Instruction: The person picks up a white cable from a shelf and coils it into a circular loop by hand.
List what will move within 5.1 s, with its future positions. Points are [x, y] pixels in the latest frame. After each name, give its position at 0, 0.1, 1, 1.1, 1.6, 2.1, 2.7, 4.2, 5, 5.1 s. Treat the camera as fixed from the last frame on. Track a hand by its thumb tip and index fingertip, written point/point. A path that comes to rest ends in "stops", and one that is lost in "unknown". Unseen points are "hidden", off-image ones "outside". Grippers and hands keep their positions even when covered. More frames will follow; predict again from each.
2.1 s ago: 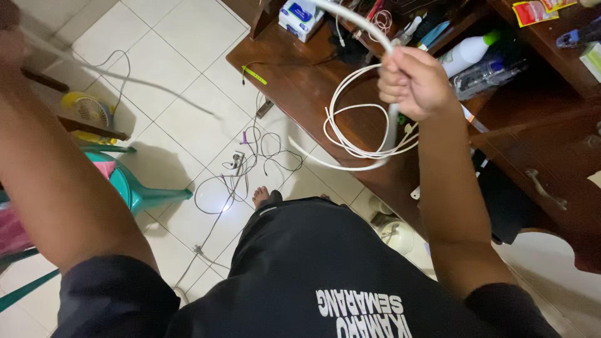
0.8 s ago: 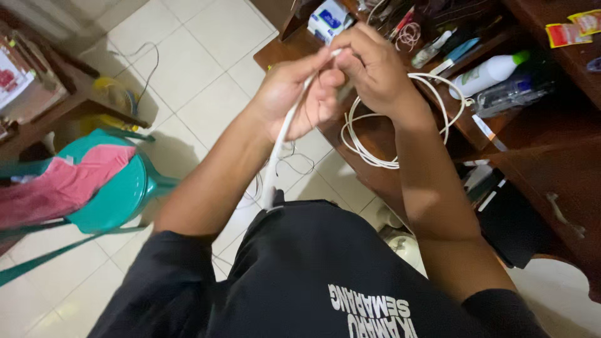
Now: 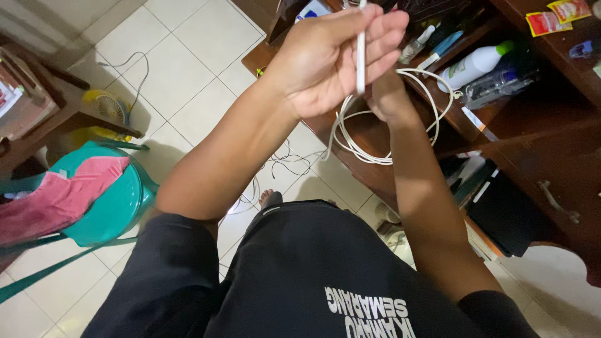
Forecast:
thick white cable: [361, 66] [356, 75] [351, 104] [352, 83] [355, 102] [333, 118] [338, 108] [366, 120] [334, 98] [343, 94]
left hand: [358, 6]/[374, 10] [351, 20]/[369, 16] [327, 82]/[310, 100] [318, 61]/[305, 87] [348, 124]/[317, 133] [322, 80]/[343, 100] [324, 67]/[328, 92] [397, 158]/[391, 161] [304, 87]/[313, 119] [324, 82]/[337, 110]
right hand: [370, 65]/[354, 60] [363, 76]/[349, 76] [375, 117]/[373, 122] [396, 102]/[390, 112] [352, 106]/[352, 90] [359, 78]/[357, 100] [366, 78]/[363, 101] [410, 68]/[388, 99] [369, 71]/[354, 92] [370, 64]/[352, 79]

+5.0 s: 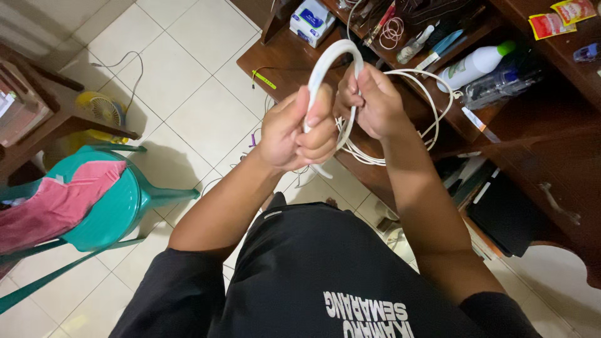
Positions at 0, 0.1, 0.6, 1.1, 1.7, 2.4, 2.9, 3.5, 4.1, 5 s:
thick white cable: [333, 99] [343, 94] [353, 88] [343, 87] [360, 71] [371, 82] [352, 115] [369, 118] [326, 100] [337, 102]
left hand: [304, 89]/[312, 122] [324, 83]/[338, 112] [301, 62]/[323, 92] [294, 63]/[303, 92] [312, 69]/[332, 87] [348, 105]/[352, 127] [319, 106]/[318, 135] [392, 164]/[387, 155] [359, 129]/[344, 129] [360, 124]/[354, 129]
right hand: [369, 69]/[354, 90] [370, 62]/[352, 77] [394, 52]/[383, 73] [383, 66]/[367, 66] [421, 42]/[393, 59] [383, 74]/[370, 73] [394, 87]/[374, 95] [341, 106]/[322, 110] [314, 162]/[309, 157] [321, 153]/[320, 145]

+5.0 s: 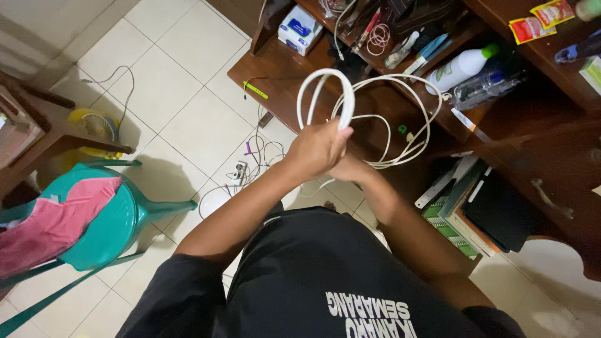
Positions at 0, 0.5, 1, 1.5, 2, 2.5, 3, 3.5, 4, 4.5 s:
thick white cable: [326, 108] [329, 100] [332, 137] [333, 120] [340, 111] [332, 113] [301, 116] [304, 120] [308, 129] [327, 143]
left hand: [349, 129]/[343, 134] [284, 97]/[297, 122] [319, 119]/[305, 144] [307, 106]/[308, 132] [354, 137]/[348, 155] [368, 142]/[351, 135] [334, 143]/[318, 149] [334, 158]/[313, 164] [337, 164]/[331, 164] [302, 122]/[286, 146]
right hand: [314, 159]/[313, 151] [348, 116]/[327, 120] [348, 114]/[340, 102] [366, 87]/[359, 105] [328, 127]/[321, 126] [320, 152]/[308, 146] [309, 163]/[308, 163] [316, 166]/[314, 170] [330, 168]/[336, 158] [344, 122]/[338, 131]

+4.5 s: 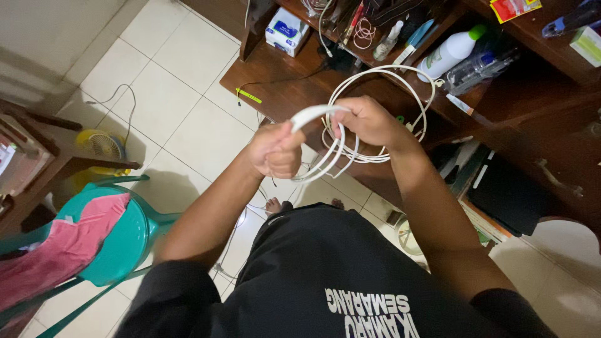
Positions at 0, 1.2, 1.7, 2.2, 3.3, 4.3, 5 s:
thick white cable: [319, 141] [333, 127] [306, 107] [297, 93] [317, 103] [324, 141] [325, 154]
left hand: [291, 122]/[277, 147] [298, 115]/[307, 137] [260, 92]/[272, 120] [318, 107]/[318, 122] [345, 124]/[345, 135] [322, 142]/[309, 164] [297, 122]/[298, 151]
right hand: [335, 118]/[330, 128] [355, 83]/[353, 100] [338, 115]/[327, 130] [309, 158]/[308, 160] [302, 159]/[295, 148] [347, 140]/[348, 138] [356, 106]/[335, 115]

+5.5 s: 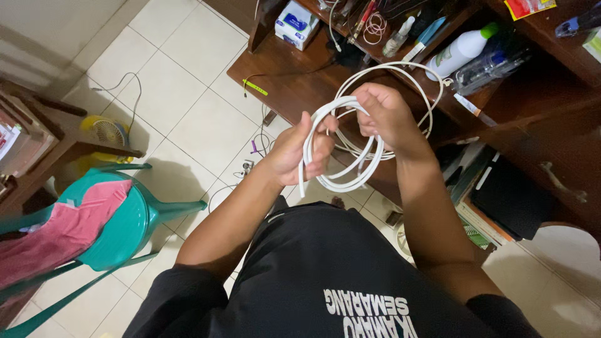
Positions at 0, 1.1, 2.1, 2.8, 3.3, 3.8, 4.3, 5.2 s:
thick white cable: [343, 143] [317, 89] [318, 115] [330, 135] [335, 132] [330, 107] [316, 101] [286, 87]
left hand: [302, 113]/[326, 133] [300, 112]/[308, 138] [350, 134]/[342, 141] [320, 146]/[307, 166] [319, 132]/[305, 157] [317, 93]/[320, 114] [321, 89]/[331, 98] [328, 116]/[319, 115]
right hand: [363, 91]/[355, 106] [339, 124]/[326, 131] [348, 154]/[348, 153] [357, 129]/[360, 124] [347, 101]/[349, 102] [337, 67]/[330, 75] [329, 90]/[326, 98] [328, 135]/[330, 135]

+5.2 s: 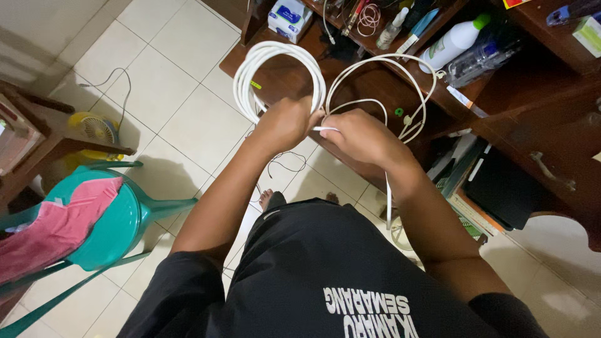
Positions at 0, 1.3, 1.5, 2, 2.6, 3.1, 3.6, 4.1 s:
thick white cable: [279, 84] [306, 122] [317, 125] [320, 133] [291, 126] [300, 112] [317, 104] [334, 107]
left hand: [322, 113]/[313, 112] [329, 146]/[311, 158] [325, 151]/[305, 165] [252, 115]/[264, 156] [321, 185]/[305, 178] [311, 158]/[307, 161] [326, 151]/[323, 153] [331, 152]/[329, 147]
right hand: [323, 133]/[324, 132] [340, 127]/[344, 119] [345, 114]/[354, 106] [350, 73]/[347, 74] [366, 88]/[359, 82] [347, 112]/[340, 90] [351, 99]/[356, 84] [363, 84]/[355, 79]

